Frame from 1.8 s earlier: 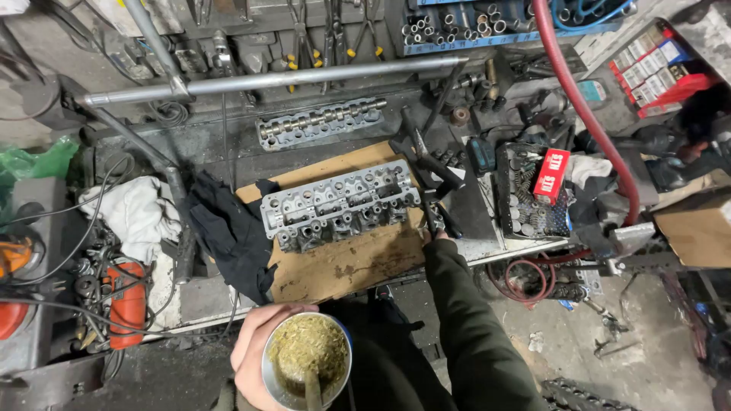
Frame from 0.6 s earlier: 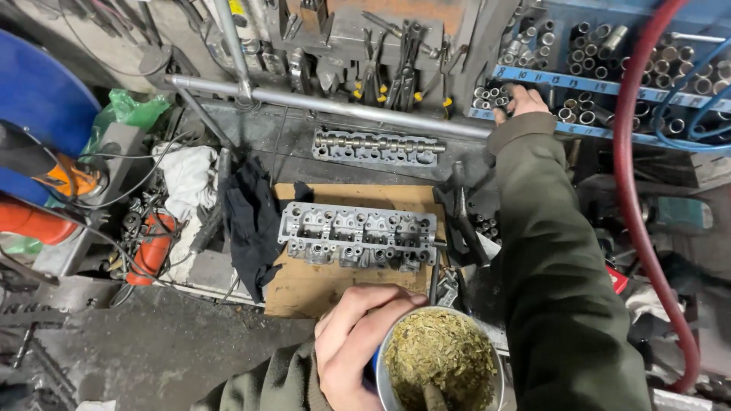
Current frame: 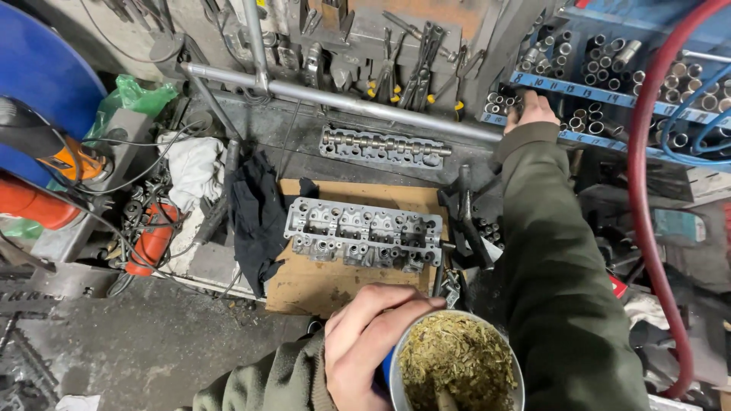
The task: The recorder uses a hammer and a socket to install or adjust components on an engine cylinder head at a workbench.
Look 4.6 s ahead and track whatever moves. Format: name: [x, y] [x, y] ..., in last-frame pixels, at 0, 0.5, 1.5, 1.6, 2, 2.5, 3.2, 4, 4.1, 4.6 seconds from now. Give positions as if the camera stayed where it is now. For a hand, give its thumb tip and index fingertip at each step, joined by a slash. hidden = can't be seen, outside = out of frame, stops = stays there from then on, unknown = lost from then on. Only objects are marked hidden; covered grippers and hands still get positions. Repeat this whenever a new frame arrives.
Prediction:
mate cup with metal straw: [455, 365] [326, 311] [199, 274] [202, 270] [193, 265] stops
black-handled hammer: [439, 277] [439, 277] [439, 277] [439, 277] [439, 277] [439, 277] [448, 256] [423, 240] [419, 240] [422, 230]
deep steel socket: [516, 105] [536, 112] [411, 228] [398, 240] [349, 285] [345, 275] [408, 233] stops
left hand: [459, 378]/[426, 295] [325, 351]/[285, 265] [200, 285]/[169, 265] [196, 281]/[169, 260] [139, 285]/[124, 268] [347, 288]/[348, 269] [413, 238]/[414, 225] [414, 246]/[412, 212] stops

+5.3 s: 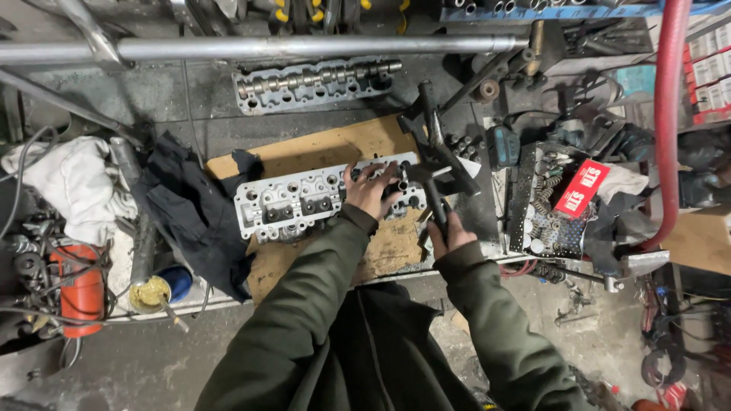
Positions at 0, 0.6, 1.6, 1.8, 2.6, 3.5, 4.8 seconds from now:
black-handled hammer: [432, 194] [423, 202] [436, 197] [414, 207] [428, 203] [444, 203] [412, 200]
deep steel socket: [396, 187] [390, 192] [393, 194] [387, 194] [394, 194] [379, 193] [377, 189]
left hand: [400, 194]/[395, 162] [397, 193]/[394, 161] [397, 198]/[397, 173] [389, 196]/[397, 174] [396, 203]/[396, 179] [388, 198]/[384, 166] [381, 197]/[379, 168]
right hand: [432, 226]/[448, 217] [425, 235]/[438, 225] [430, 230]/[443, 231] [417, 240]/[432, 232] [425, 235]/[439, 231] [445, 234]/[454, 232] [426, 226]/[437, 212]

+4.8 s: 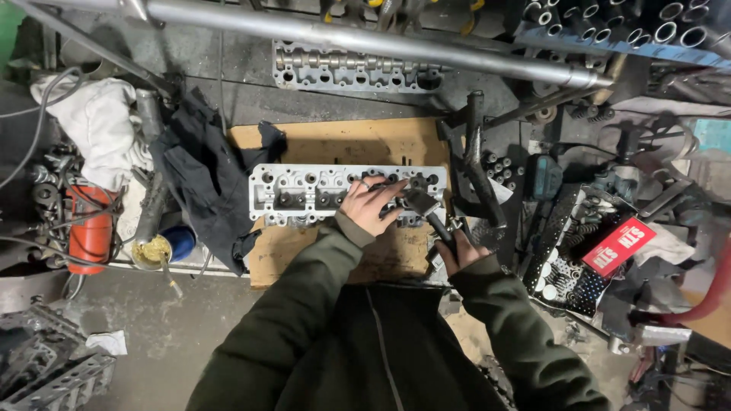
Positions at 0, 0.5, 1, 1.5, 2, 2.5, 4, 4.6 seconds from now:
black-handled hammer: [432, 216] [428, 215] [425, 223] [424, 222] [447, 219] [432, 219] [474, 231] [475, 259]
right hand: [440, 248]/[456, 235] [430, 250]/[443, 242] [427, 257]/[445, 250] [424, 257]/[440, 252] [437, 254]/[449, 250] [432, 254]/[449, 242] [466, 253]/[465, 246] [462, 268]/[473, 249]

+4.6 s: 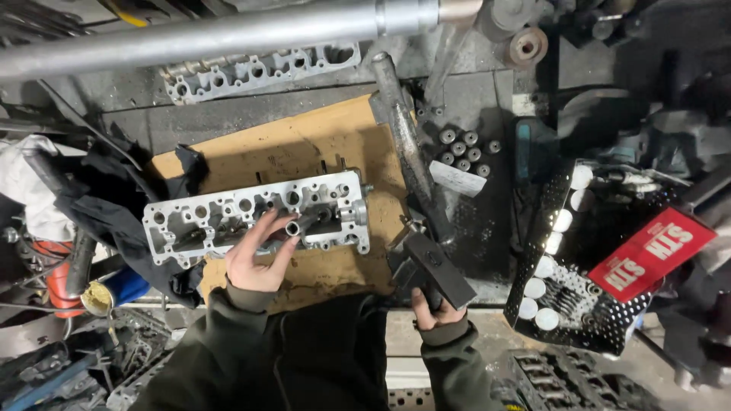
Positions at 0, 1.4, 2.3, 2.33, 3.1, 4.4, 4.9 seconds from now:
black-handled hammer: [434, 277] [353, 240] [336, 258] [349, 247] [352, 253] [315, 253] [297, 261]
deep steel socket: [290, 229] [284, 264] [296, 249] [295, 251] [295, 257] [255, 263] [259, 263]
left hand: [294, 239]/[274, 210] [298, 262]/[261, 228] [309, 260]/[273, 224] [308, 259]/[272, 224] [304, 258]/[273, 226] [266, 268]/[244, 241] [263, 267]/[240, 234]
right hand: [418, 291]/[431, 265] [356, 280]/[380, 268] [331, 301]/[355, 272] [345, 296]/[364, 268] [357, 295]/[379, 282] [320, 294]/[347, 268] [302, 302]/[329, 280]

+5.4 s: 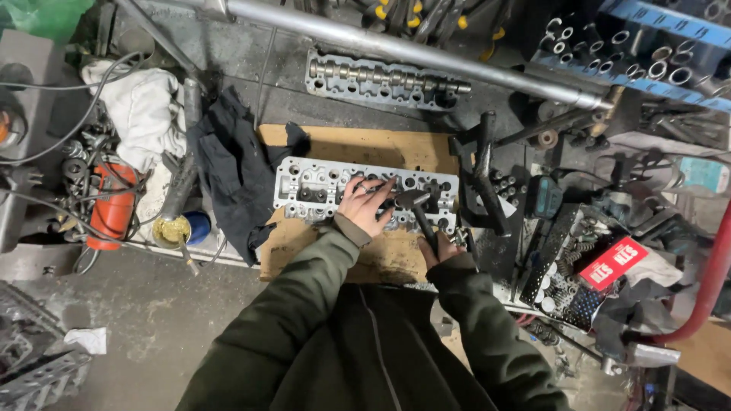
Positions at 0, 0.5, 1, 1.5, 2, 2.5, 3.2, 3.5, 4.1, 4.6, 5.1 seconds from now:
black-handled hammer: [419, 213] [414, 220] [410, 219] [420, 219] [428, 213] [431, 206] [399, 221] [400, 213] [404, 211] [402, 214] [398, 208]
deep steel socket: [388, 204] [383, 209] [383, 209] [389, 207] [388, 197] [376, 200] [367, 209] stops
left hand: [388, 213]/[390, 181] [388, 212]/[392, 182] [387, 212]/[391, 181] [388, 212]/[393, 184] [392, 203]/[391, 188] [379, 206]/[377, 188] [377, 210]/[365, 198] [378, 209]/[364, 202] stops
right hand: [419, 242]/[431, 245] [416, 248]/[428, 247] [413, 243]/[422, 242] [420, 250]/[437, 240] [427, 242]/[433, 247] [430, 236]/[437, 240] [402, 246]/[414, 243] [403, 242]/[416, 238] [406, 243]/[423, 230] [405, 245]/[417, 240] [403, 238]/[414, 237]

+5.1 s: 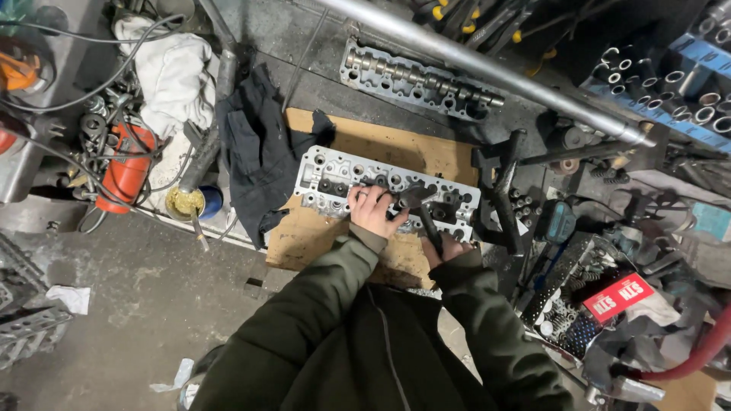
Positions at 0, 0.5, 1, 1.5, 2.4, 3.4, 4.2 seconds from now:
black-handled hammer: [424, 212] [425, 214] [423, 220] [433, 212] [420, 220] [462, 221] [499, 286]
deep steel socket: [395, 207] [397, 208] [396, 217] [398, 206] [393, 215] [399, 208] [390, 190]
left hand: [406, 212]/[393, 206] [406, 213]/[393, 206] [405, 212]/[391, 205] [405, 211]/[392, 206] [404, 216]/[391, 208] [403, 210]/[391, 204] [386, 195]/[376, 185]
right hand: [425, 244]/[434, 244] [423, 244]/[434, 245] [424, 252]/[435, 253] [428, 241]/[437, 241] [421, 247]/[432, 248] [452, 246]/[463, 236] [473, 287]/[476, 292]

